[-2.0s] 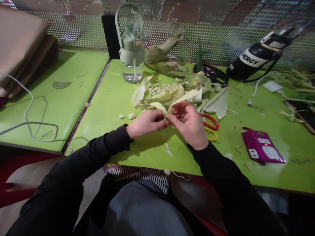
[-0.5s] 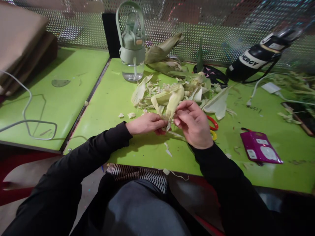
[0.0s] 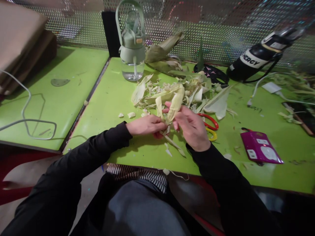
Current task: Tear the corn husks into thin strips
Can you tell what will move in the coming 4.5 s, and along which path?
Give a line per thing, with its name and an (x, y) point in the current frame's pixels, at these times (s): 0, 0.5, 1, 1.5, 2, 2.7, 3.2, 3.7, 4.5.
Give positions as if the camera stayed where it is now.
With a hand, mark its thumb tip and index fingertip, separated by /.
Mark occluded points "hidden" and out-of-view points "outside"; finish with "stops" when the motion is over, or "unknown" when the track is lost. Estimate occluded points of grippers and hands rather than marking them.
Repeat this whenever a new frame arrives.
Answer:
knotted pale corn husk strips: (168, 118) (166, 120) (164, 119) (161, 118) (164, 116) (166, 115) (165, 112) (166, 112) (166, 115)
left hand: (167, 127)/(163, 135) (167, 124)/(165, 130) (165, 127)/(167, 126) (162, 124)/(164, 121) (162, 125)/(164, 122) (161, 124)/(167, 119) (161, 124)/(165, 118) (166, 121)/(168, 118) (164, 123)/(168, 122)
right hand: (175, 111)/(164, 108) (171, 114)/(165, 112) (167, 119)/(165, 118) (163, 120)/(164, 121) (161, 120)/(163, 123) (165, 118)/(166, 121) (164, 117)/(163, 120) (165, 114)/(168, 116) (167, 119)/(166, 122)

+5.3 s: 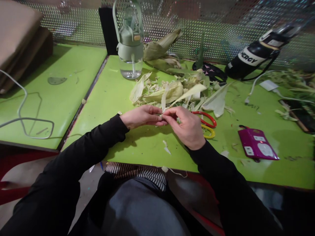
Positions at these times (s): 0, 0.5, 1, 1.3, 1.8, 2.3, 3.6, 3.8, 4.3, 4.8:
knotted pale corn husk strips: (164, 110) (163, 110) (163, 112) (164, 111) (164, 111) (165, 111) (166, 103) (165, 102) (167, 105) (167, 108)
left hand: (164, 120)/(167, 117) (164, 122)/(167, 119) (164, 120)/(165, 120) (164, 120)/(167, 117) (165, 120)/(165, 119) (164, 118)/(167, 117) (168, 107)/(166, 106) (166, 107)/(167, 105) (167, 109)/(173, 108) (167, 114)/(166, 111)
right hand: (164, 115)/(163, 116) (165, 117)/(166, 118) (164, 117)/(168, 116) (166, 113)/(171, 114) (164, 114)/(170, 115) (167, 114)/(165, 116) (160, 114)/(162, 122) (157, 120)/(158, 130) (163, 111)/(164, 120) (188, 98)/(179, 105)

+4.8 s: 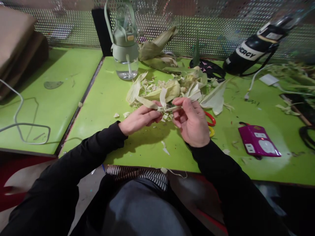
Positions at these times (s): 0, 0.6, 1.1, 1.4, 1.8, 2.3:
knotted pale corn husk strips: (163, 108) (164, 115) (169, 120) (170, 115) (169, 115) (167, 109)
left hand: (163, 114)/(163, 112) (167, 122)/(162, 121) (169, 128)/(167, 128) (164, 110)/(166, 113) (169, 110)/(166, 116) (162, 103)/(164, 110)
right hand: (183, 97)/(175, 105) (168, 105)/(169, 113) (174, 102)/(173, 110) (174, 101)/(176, 113) (173, 102)/(175, 115) (168, 108)/(168, 113)

